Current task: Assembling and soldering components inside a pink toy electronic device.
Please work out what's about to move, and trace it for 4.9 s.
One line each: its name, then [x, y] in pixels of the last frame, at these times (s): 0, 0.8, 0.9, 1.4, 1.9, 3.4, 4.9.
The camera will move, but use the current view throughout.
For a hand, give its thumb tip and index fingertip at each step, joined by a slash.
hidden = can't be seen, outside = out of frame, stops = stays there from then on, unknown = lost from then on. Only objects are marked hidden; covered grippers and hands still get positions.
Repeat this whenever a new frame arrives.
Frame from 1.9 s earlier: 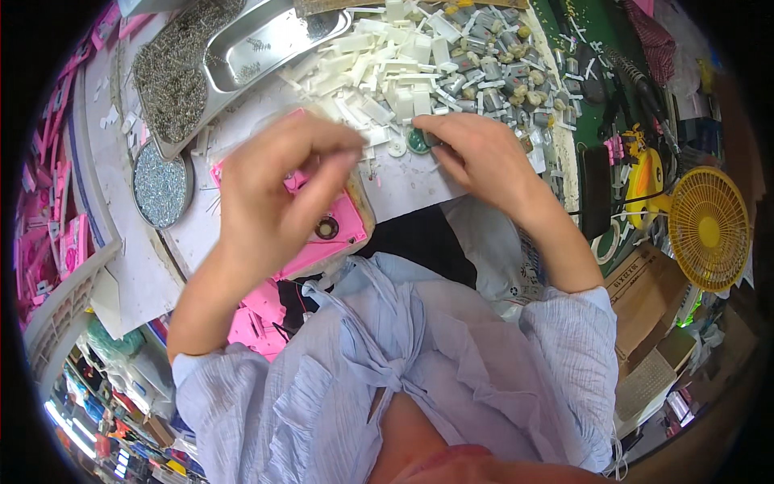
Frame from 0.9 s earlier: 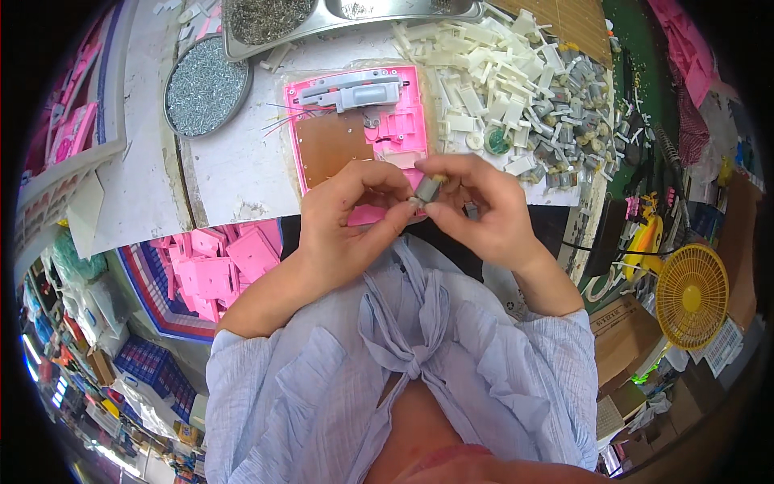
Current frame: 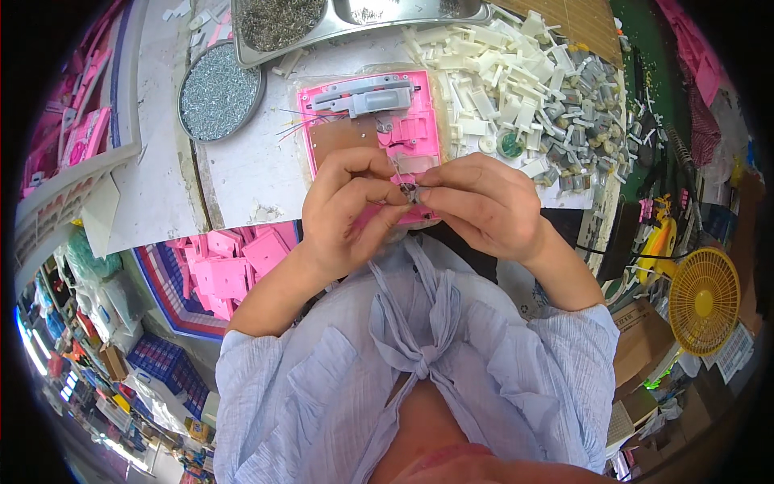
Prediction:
small silver motor: [417, 192] [419, 162] [419, 164] [417, 161] [415, 130] [407, 126] [415, 132]
thin colored wires: [300, 122] [300, 122] [300, 122] [300, 122] [352, 139] hidden hidden
left hand: [400, 205]/[396, 192] [387, 174]/[386, 160] [390, 175]/[388, 161] [377, 172]/[367, 151] [347, 167]/[343, 163] [379, 158]/[399, 132] [377, 153]/[381, 144]
right hand: [433, 210]/[426, 192] [431, 178]/[431, 155] [430, 180]/[429, 157] [430, 175]/[429, 151] [427, 141]/[427, 118] [409, 152]/[403, 138] [431, 142]/[430, 123]

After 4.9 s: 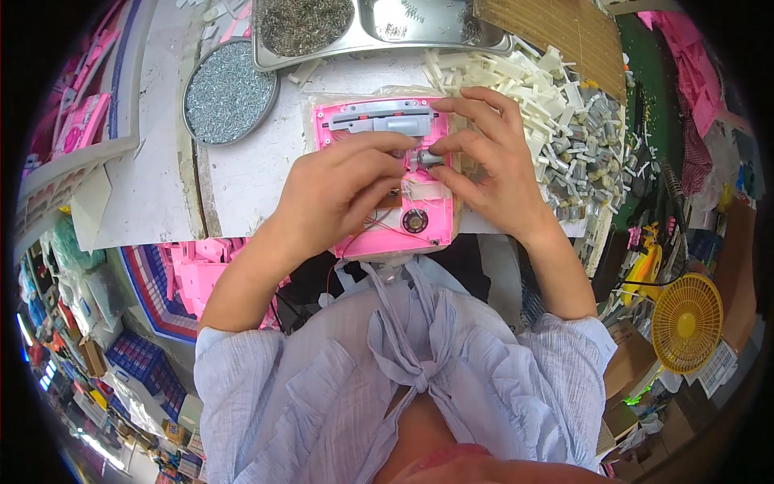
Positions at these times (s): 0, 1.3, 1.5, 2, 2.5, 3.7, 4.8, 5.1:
black soldering iron: [671, 181] [671, 181] [671, 181] [671, 181] [668, 254] [513, 236] [513, 226] [512, 225]
thin colored wires: hidden [402, 154] [411, 152] [341, 183] hidden [432, 160] [430, 150] [433, 151]
left hand: [390, 175]/[397, 167] [390, 159]/[399, 154] [396, 162]/[396, 159] [375, 161]/[371, 155] [405, 164]/[405, 154] [416, 167]/[417, 156] [415, 161]/[415, 152] [416, 160]/[416, 155]
right hand: [442, 168]/[444, 150] [414, 163]/[417, 151] [427, 164]/[434, 154] [653, 259]/[649, 251] [663, 270]/[667, 267] [485, 232]/[508, 213] [486, 222]/[506, 202] [484, 222]/[504, 201]

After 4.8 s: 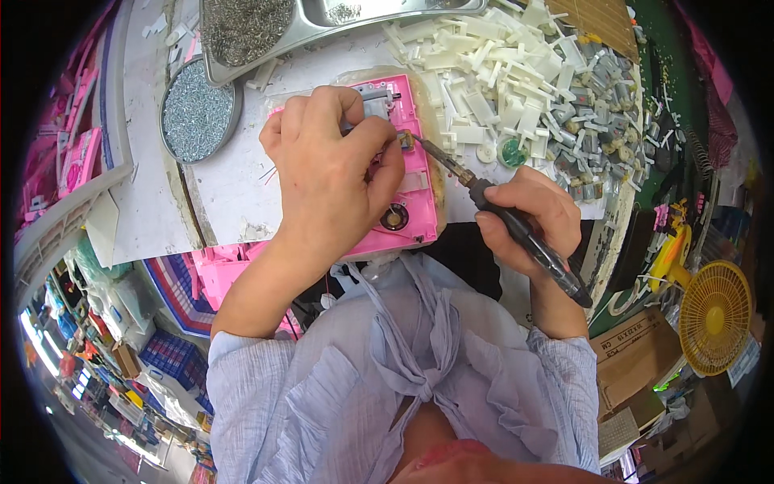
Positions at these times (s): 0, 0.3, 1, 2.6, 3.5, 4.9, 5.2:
black soldering iron: [508, 215] [505, 214] [518, 214] [420, 126] [480, 167] [454, 204] [452, 202]
thin colored wires: [397, 137] [399, 138] hidden [345, 137] [352, 145] [349, 140] [348, 139]
left hand: [387, 150]/[384, 141] [388, 149]/[385, 144] [392, 146]/[386, 143] [338, 143]/[337, 132] [349, 150]/[341, 143] [342, 139]/[330, 141] [347, 141]/[334, 143]
right hand: [472, 214]/[493, 189] [470, 214]/[490, 188] [483, 210]/[502, 189] [382, 159]/[382, 77] [446, 173]/[473, 123] [436, 189]/[428, 180] [432, 184]/[422, 174]

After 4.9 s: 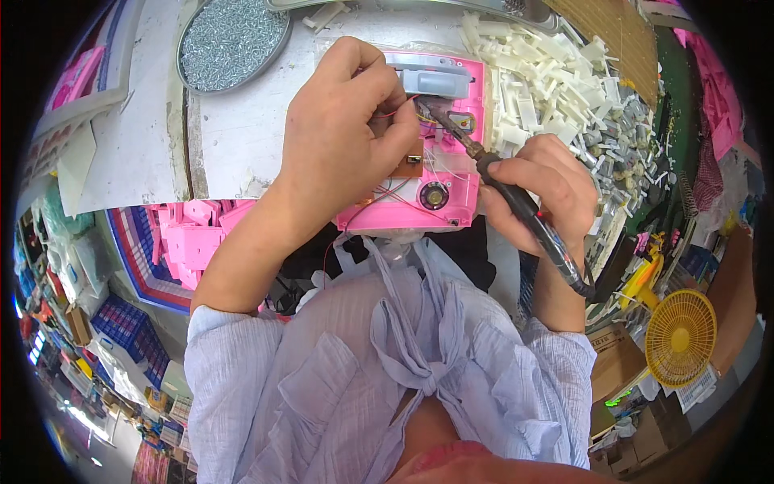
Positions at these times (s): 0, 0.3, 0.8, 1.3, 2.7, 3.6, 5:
black soldering iron: [514, 194] [513, 191] [514, 188] [538, 209] [518, 169] [544, 236] [551, 243]
thin colored wires: [416, 106] [416, 105] [417, 105] [418, 110] [398, 105] stops
left hand: [401, 105]/[390, 103] [406, 108]/[393, 105] [399, 102]/[389, 103] [406, 107]/[393, 104] [436, 162]/[440, 150] unknown
right hand: [485, 178]/[495, 166] [482, 172]/[492, 159] [481, 174]/[496, 156] [501, 195]/[529, 178] [476, 169]/[499, 131] [507, 232]/[510, 211] [512, 240]/[518, 212]

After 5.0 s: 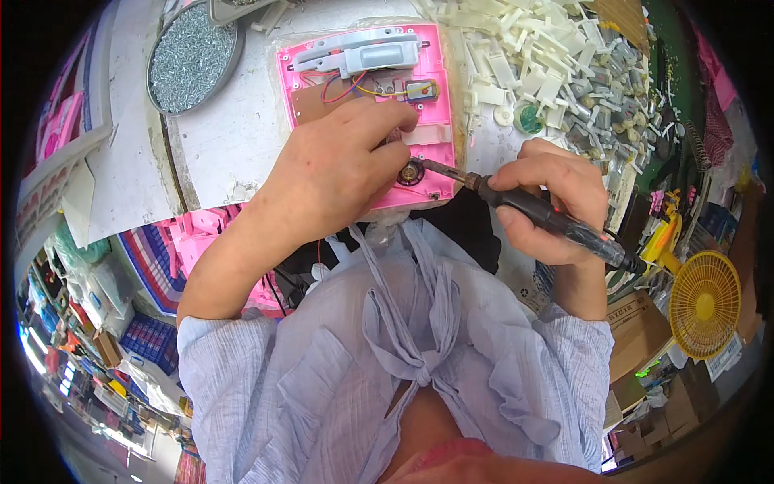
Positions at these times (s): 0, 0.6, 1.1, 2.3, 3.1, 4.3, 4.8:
black soldering iron: [530, 206] [555, 212] [645, 232] [710, 180] stops
left hand: [388, 166]/[402, 150] [389, 166]/[401, 152] [375, 161]/[385, 149] [366, 175]/[394, 150] [380, 132]/[409, 95] [371, 136]/[418, 100] [358, 135]/[388, 102]
right hand: [500, 209]/[501, 177] [528, 211]/[535, 179] [590, 219]/[602, 184] [413, 181]/[430, 174] [429, 93]/[450, 91] outside unknown

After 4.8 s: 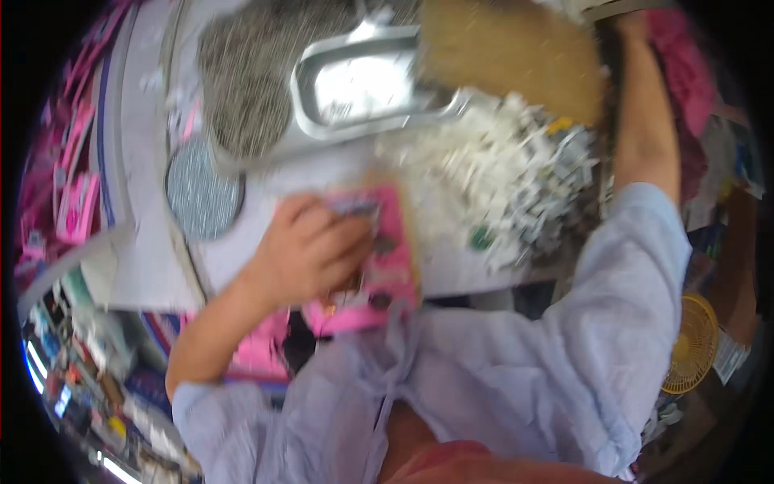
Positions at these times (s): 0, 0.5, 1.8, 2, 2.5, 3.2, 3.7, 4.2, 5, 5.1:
pink toy housing with circuit board: [360, 260] [360, 260] [297, 253] [293, 252] [355, 315] [315, 275] [311, 270] [313, 263] [309, 251] [308, 249]
left hand: [345, 266]/[364, 245] [383, 207]/[391, 187] [326, 268]/[297, 213] [322, 269]/[293, 216] [325, 282]/[295, 237] [347, 329]/[310, 255] [337, 307]/[309, 241] [349, 313]/[316, 255] stops

